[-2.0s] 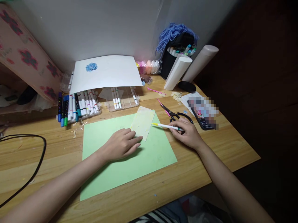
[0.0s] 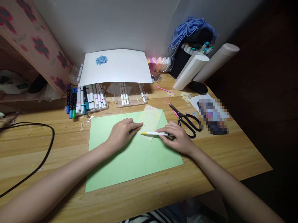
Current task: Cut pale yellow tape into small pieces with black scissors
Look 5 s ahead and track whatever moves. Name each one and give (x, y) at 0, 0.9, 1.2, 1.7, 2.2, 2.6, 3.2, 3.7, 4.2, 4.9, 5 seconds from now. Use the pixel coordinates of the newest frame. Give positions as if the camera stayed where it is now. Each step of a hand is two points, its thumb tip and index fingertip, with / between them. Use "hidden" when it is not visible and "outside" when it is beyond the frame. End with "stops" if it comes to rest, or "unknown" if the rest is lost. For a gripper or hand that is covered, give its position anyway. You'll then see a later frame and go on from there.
white marker with yellow tip: (156, 134) (158, 133) (158, 135) (161, 135) (164, 136) (163, 134) (163, 133) (164, 130) (162, 129) (178, 115) (179, 115)
left hand: (139, 128)/(142, 125) (140, 128)/(142, 124) (140, 128)/(142, 124) (139, 128)/(141, 124) (139, 128)/(141, 124) (139, 128)/(141, 124) (139, 128)/(141, 124) (139, 128)/(142, 124) (140, 128)/(141, 124) (142, 129)/(141, 130) (138, 124)/(136, 128)
right hand: (159, 136)/(155, 134) (162, 134)/(157, 133) (164, 136)/(158, 135) (167, 135)/(162, 135) (169, 137)/(165, 137) (169, 135)/(164, 135) (169, 134)/(164, 133) (170, 131)/(165, 130) (168, 132)/(163, 130) (182, 117)/(178, 117) (183, 116)/(179, 116)

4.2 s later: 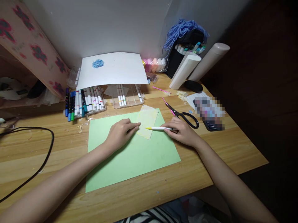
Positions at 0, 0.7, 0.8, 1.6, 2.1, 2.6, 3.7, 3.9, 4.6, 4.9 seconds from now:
white marker with yellow tip: (159, 128) (174, 114) (175, 113) (168, 115) (143, 132) (147, 128) (154, 119) (147, 124) (141, 123) (143, 123)
pale yellow tape sheet: (147, 121) (150, 123) (146, 122) (133, 121) (131, 123) (131, 123) (132, 121) (131, 121) (133, 123) (134, 123)
left hand: (137, 128)/(139, 124) (139, 128)/(138, 130) (135, 124)/(134, 128) (119, 122)/(115, 129) (122, 136)/(126, 126) (123, 136)/(127, 127) (134, 146)/(133, 133) (141, 143)/(138, 129) (122, 136)/(124, 126) (123, 136)/(124, 126)
right hand: (165, 130)/(160, 129) (178, 115)/(174, 116) (179, 115)/(175, 115) (169, 118)/(167, 120) (146, 135)/(142, 131) (151, 131)/(147, 128) (156, 122)/(154, 117) (149, 125)/(146, 122) (145, 124)/(142, 123) (146, 124)/(143, 123)

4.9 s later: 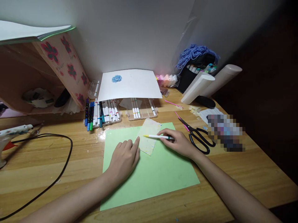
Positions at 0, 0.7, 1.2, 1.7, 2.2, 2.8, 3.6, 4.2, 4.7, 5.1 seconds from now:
white marker with yellow tip: (158, 137) (164, 129) (164, 135) (166, 137) (170, 133) (173, 131) (159, 150) (156, 145) (157, 145) (156, 135)
right hand: (162, 138)/(158, 136) (168, 132)/(165, 130) (169, 137)/(165, 135) (173, 138)/(168, 136) (176, 137)/(171, 135) (179, 135)/(175, 133) (166, 152)/(157, 146) (162, 148)/(155, 143) (163, 149)/(156, 145) (161, 137)/(156, 133)

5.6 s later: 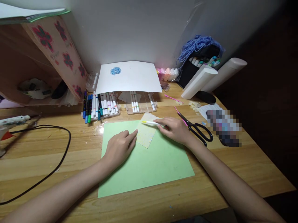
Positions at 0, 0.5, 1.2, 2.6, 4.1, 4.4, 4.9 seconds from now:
white marker with yellow tip: (153, 124) (159, 120) (160, 124) (153, 127) (155, 122) (155, 124) (158, 125)
pale yellow tape sheet: (148, 129) (148, 129) (147, 139) stops
left hand: (135, 138)/(136, 132) (135, 139)/(137, 132) (145, 150)/(146, 135) (140, 143)/(141, 129) stops
right hand: (159, 126)/(154, 122) (165, 122)/(160, 119) (164, 128)/(159, 124) (159, 129)/(152, 125) (161, 126)/(155, 121) (163, 127)/(156, 122) (166, 127)/(158, 123)

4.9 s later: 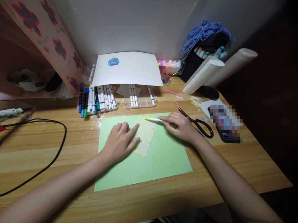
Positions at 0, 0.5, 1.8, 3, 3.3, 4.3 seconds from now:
white marker with yellow tip: (157, 120) (166, 114) (163, 122) (164, 128) (161, 126) (158, 128)
pale yellow tape sheet: (145, 136) (142, 137) (139, 139) stops
left hand: (139, 138)/(139, 124) (135, 137)/(135, 127) (141, 144)/(142, 127) (140, 142)/(142, 128) (140, 142)/(142, 127) (139, 140)/(141, 127)
right hand: (165, 123)/(157, 118) (173, 119)/(166, 113) (171, 127)/(163, 123) (173, 130)/(165, 128) (170, 128)/(162, 126) (167, 132)/(159, 128)

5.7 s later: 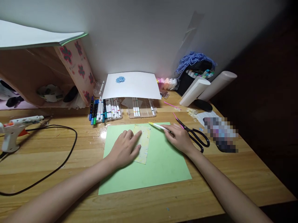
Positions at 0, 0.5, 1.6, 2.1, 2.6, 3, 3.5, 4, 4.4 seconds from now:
white marker with yellow tip: (160, 127) (148, 137) (138, 143) (148, 105) stops
pale yellow tape sheet: (142, 144) (142, 144) (142, 144) (137, 149) (143, 134) (151, 131) (159, 128) stops
left hand: (139, 145)/(142, 131) (132, 137)/(134, 125) (135, 134)/(146, 128) (135, 136)/(134, 128) (150, 124)/(149, 124) (154, 120)/(151, 114) (162, 139)/(161, 138) (160, 136)/(160, 136) (159, 135)/(159, 136)
right hand: (165, 131)/(160, 127) (157, 140)/(150, 136) (152, 144)/(140, 139) (150, 111)/(148, 105) (159, 124)/(155, 125) (161, 132)/(163, 134) (167, 128)/(166, 129) (165, 132)/(165, 134) (165, 132)/(166, 135)

